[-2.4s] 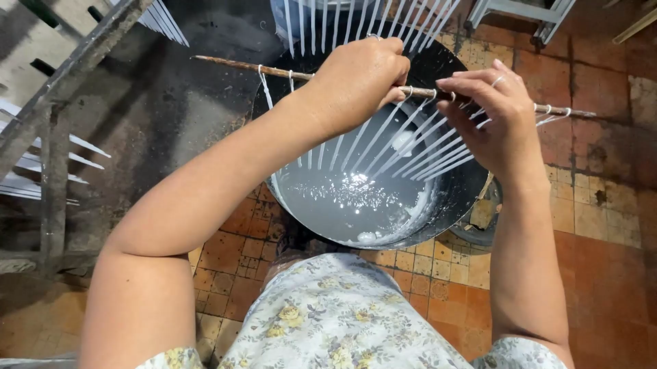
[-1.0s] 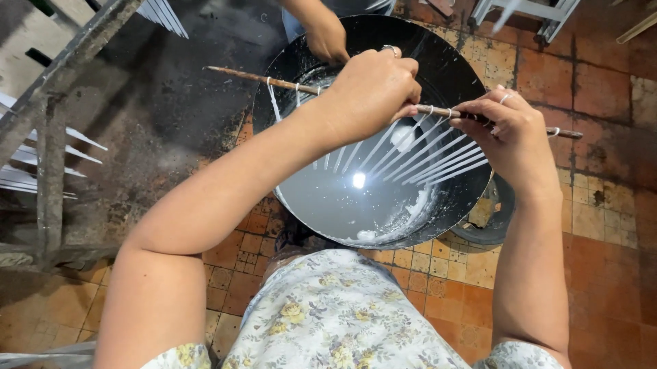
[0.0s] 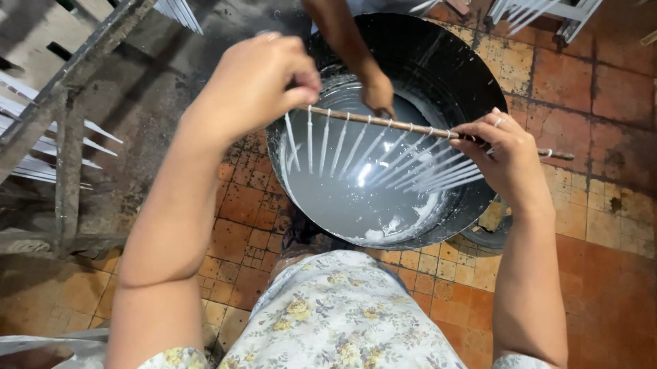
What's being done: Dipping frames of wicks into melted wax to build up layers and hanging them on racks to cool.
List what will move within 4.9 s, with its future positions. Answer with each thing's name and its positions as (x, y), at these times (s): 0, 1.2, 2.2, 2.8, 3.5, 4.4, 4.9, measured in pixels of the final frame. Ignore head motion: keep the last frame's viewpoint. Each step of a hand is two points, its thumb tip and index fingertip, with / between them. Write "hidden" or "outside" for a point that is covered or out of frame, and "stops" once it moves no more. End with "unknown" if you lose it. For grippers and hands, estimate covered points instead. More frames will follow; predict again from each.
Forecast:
brown wooden rod of wax-coated wicks: (395, 125) (399, 147) (383, 133) (376, 107) (351, 172) (370, 139) (395, 102)
left hand: (318, 98)/(313, 94) (407, 157)/(404, 143) (388, 137)/(388, 135) (377, 105)/(384, 108) (345, 175)/(354, 173) (368, 135)/(371, 138) (411, 97)/(410, 98)
right hand: (455, 144)/(456, 131) (449, 162)/(453, 149) (380, 217)/(380, 218) (384, 200)/(383, 194) (383, 190)/(383, 186) (389, 200)/(386, 196) (387, 214)/(386, 203)

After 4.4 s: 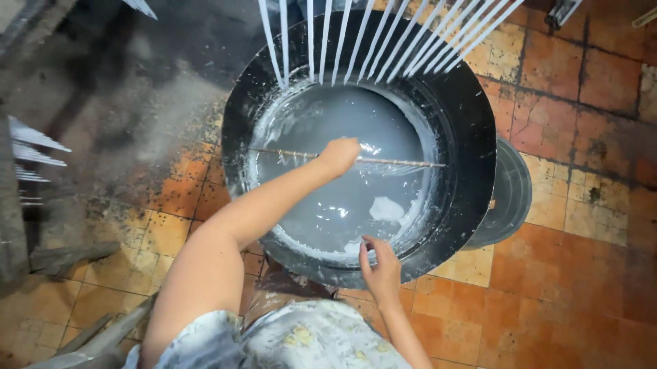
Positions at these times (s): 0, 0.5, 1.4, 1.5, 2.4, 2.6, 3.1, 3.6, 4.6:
brown wooden rod of wax-coated wicks: (347, 159) (367, 150) (404, 164) (406, 164) (357, 147) (346, 162) (333, 178) (347, 156) (359, 105)
left hand: (345, 154)/(348, 158) (386, 145)/(384, 147) (405, 154)/(425, 173) (405, 156)/(425, 172) (373, 145)/(370, 145) (354, 162)/(352, 162) (328, 183)/(340, 180) (360, 153)/(360, 155) (386, 83)/(383, 88)
right hand: (363, 247)/(361, 239) (361, 261)/(361, 249) (358, 267)/(358, 255) (357, 267)/(357, 254) (360, 257)/(359, 249) (361, 253)/(358, 246) (359, 248)/(359, 240) (359, 256)/(359, 249) (352, 260)/(353, 245)

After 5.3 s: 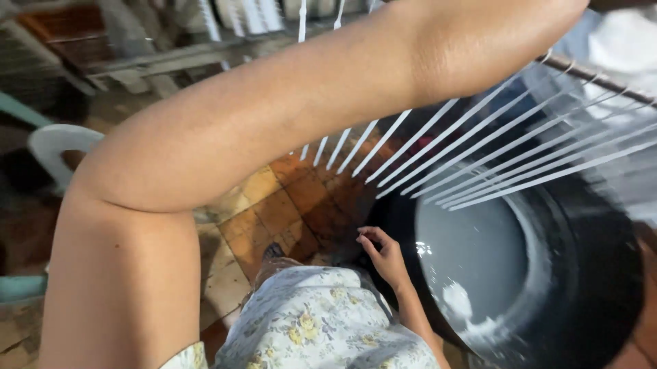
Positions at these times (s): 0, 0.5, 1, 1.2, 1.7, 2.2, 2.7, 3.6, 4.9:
brown wooden rod of wax-coated wicks: (450, 36) outside outside outside outside outside outside outside outside
right hand: (361, 237)/(359, 229) (317, 181)/(318, 176) (363, 177)/(369, 178) (372, 160)/(376, 159) (358, 140)/(367, 143) (382, 114)/(384, 115) (377, 99)/(380, 100) outside (318, 6)/outside

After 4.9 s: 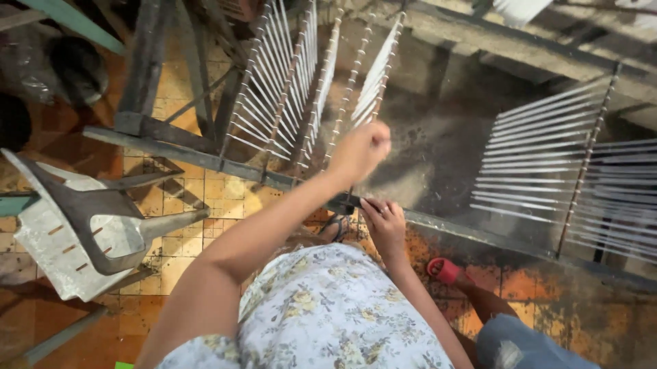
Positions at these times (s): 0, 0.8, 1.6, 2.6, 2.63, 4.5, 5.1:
grey wooden rod of wax-coated wicks: (244, 82) (244, 82) (209, 46) (217, 42) (217, 43) hidden outside
left hand: (390, 146)/(387, 139) (341, 194)/(339, 190) (236, 79)/(234, 76) (248, 81)/(244, 79) (249, 81)/(244, 79) unknown
right hand: (362, 209)/(361, 203) (396, 284)/(400, 285) (245, 161)/(251, 126) (241, 181)/(245, 141) (242, 181)/(245, 142) outside outside

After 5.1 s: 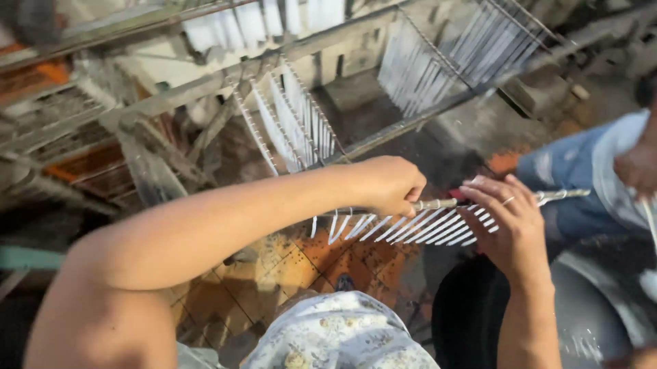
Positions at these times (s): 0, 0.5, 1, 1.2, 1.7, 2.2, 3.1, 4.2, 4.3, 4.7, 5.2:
grey wooden rod of wax-coated wicks: (426, 205) (413, 261) (434, 316) (467, 358) outside outside outside outside outside outside outside
left hand: (410, 215)/(404, 203) (399, 262)/(401, 249) (423, 340)/(421, 324) outside/(441, 362) outside outside outside outside/(458, 355) outside/(449, 349) (401, 352)/(423, 334) (392, 348)/(414, 332)
right hand: (460, 206)/(461, 191) (444, 289)/(450, 280) (467, 362)/(485, 356) outside outside outside outside outside outside outside outside

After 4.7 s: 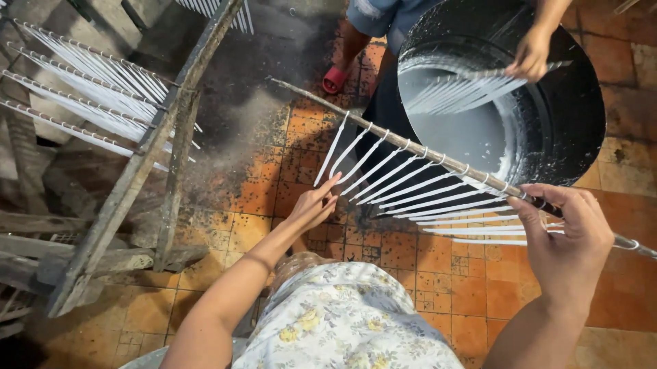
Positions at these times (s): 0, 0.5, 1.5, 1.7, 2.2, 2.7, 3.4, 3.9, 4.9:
grey wooden rod of wax-coated wicks: (454, 165) (456, 170) (457, 166) (457, 164) (461, 164) (462, 164) (479, 171) (559, 189) hidden
left hand: (335, 200)/(338, 174) (330, 205)/(335, 180) (335, 194)/(330, 186) (341, 194)/(334, 179) (346, 180)/(339, 173) (342, 179)/(340, 178) (371, 220)/(371, 222) (574, 198)/(550, 182) unknown
right hand: (517, 197)/(530, 192) (515, 199)/(526, 194) (513, 197)/(525, 190) (517, 197)/(527, 190) (524, 200)/(539, 195) (528, 200)/(541, 195) (538, 202)/(550, 197) (611, 213)/(622, 210) (542, 166)/(550, 155)

